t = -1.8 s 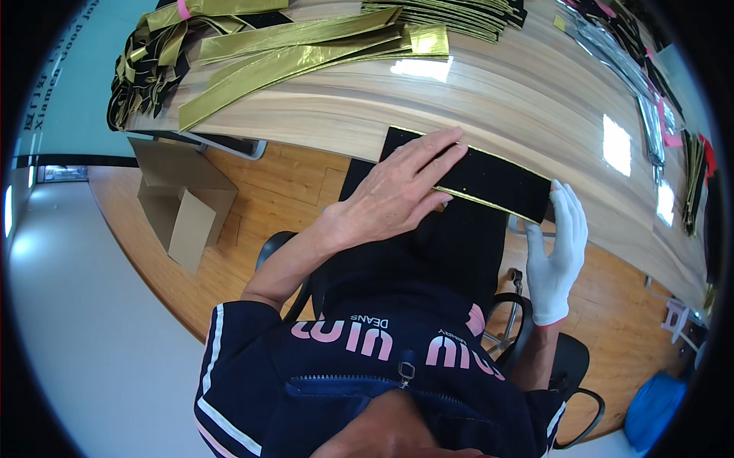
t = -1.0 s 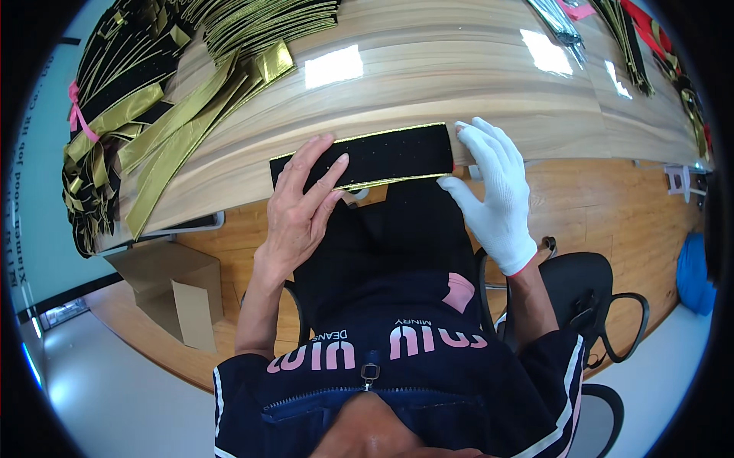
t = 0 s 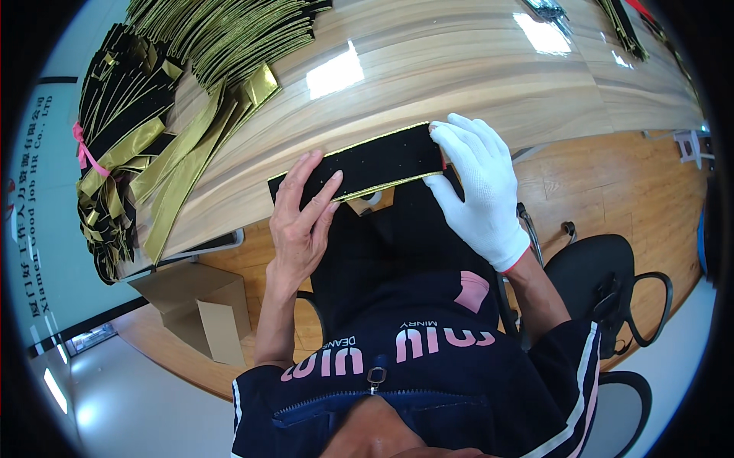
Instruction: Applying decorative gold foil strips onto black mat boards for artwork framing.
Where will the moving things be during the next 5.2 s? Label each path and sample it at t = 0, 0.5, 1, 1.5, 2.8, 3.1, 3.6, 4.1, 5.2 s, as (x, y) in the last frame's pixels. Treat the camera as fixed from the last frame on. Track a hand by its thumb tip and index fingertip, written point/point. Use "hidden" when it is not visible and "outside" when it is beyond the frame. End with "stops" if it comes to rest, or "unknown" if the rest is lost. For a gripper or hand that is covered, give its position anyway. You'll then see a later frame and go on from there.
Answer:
left hand: (331, 202)/(342, 174) (336, 206)/(353, 175) (333, 206)/(352, 176) (331, 206)/(350, 176) (328, 207)/(347, 177) (328, 210)/(344, 172) (335, 205)/(336, 165) (351, 213)/(332, 161) (351, 214)/(325, 156)
right hand: (435, 177)/(432, 130) (445, 168)/(441, 126) (392, 235)/(375, 191) (390, 214)/(375, 175) (425, 190)/(412, 158) (458, 183)/(453, 159) (458, 167)/(446, 160) (447, 160)/(440, 171) (439, 140)/(440, 143)

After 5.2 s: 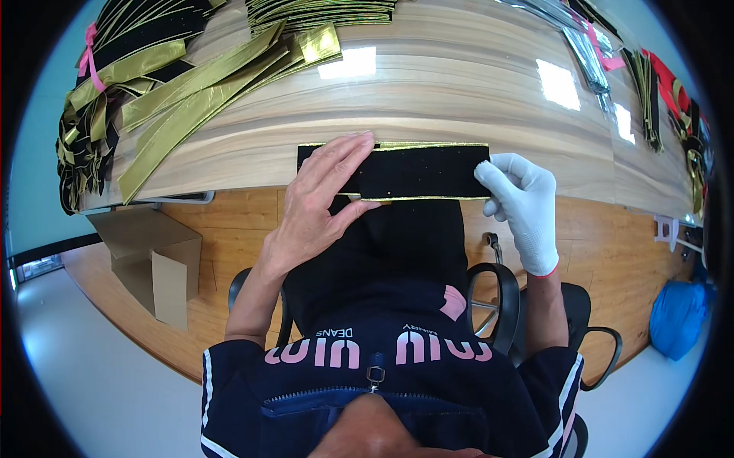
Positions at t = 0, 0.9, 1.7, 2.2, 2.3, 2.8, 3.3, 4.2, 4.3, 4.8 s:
folded black strip with gold edges: (395, 171) (396, 168) (399, 170) (403, 170) (398, 171) (380, 195) (398, 209) (404, 177) (396, 173) (398, 182)
left hand: (372, 206)/(372, 141) (380, 206)/(377, 139) (383, 208)/(375, 135) (371, 181)/(364, 139) (370, 183)/(361, 148) (360, 216)/(354, 203) (390, 217)/(400, 199) (402, 218)/(436, 199) (395, 218)/(430, 199) (392, 234)/(424, 210)
right hand: (484, 164)/(478, 165) (481, 139)/(480, 160) (475, 143)/(476, 152) (496, 144)/(491, 142) (493, 140)/(487, 142) (488, 154)/(473, 158) (483, 130)/(470, 139) (516, 106)/(477, 109) (504, 129)/(468, 128) (476, 151)/(458, 155)

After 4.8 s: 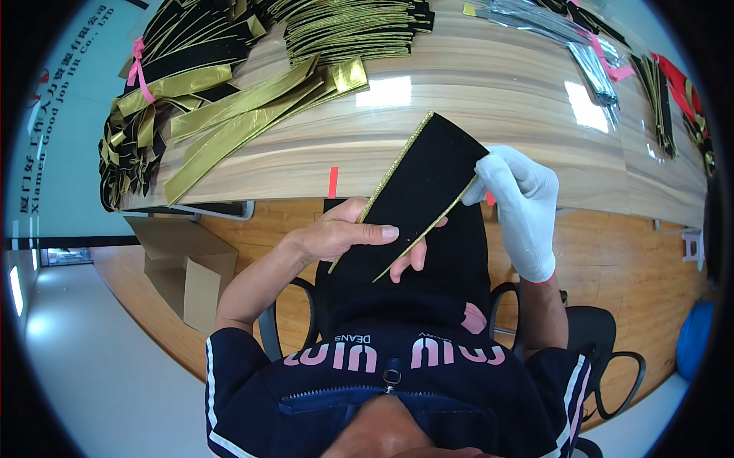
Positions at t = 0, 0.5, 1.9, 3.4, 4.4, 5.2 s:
folded black strip with gold edges: (411, 192) (417, 197) (420, 237) (402, 156) outside outside
left hand: (403, 235)/(437, 220) (407, 237)/(442, 218) (419, 261)/(420, 285) (316, 149)/(316, 119) (244, 118)/(241, 94) (271, 156)/(271, 139)
right hand: (476, 163)/(462, 168) (482, 158)/(469, 159) (485, 173)/(476, 181) (493, 118)/(476, 121) unknown

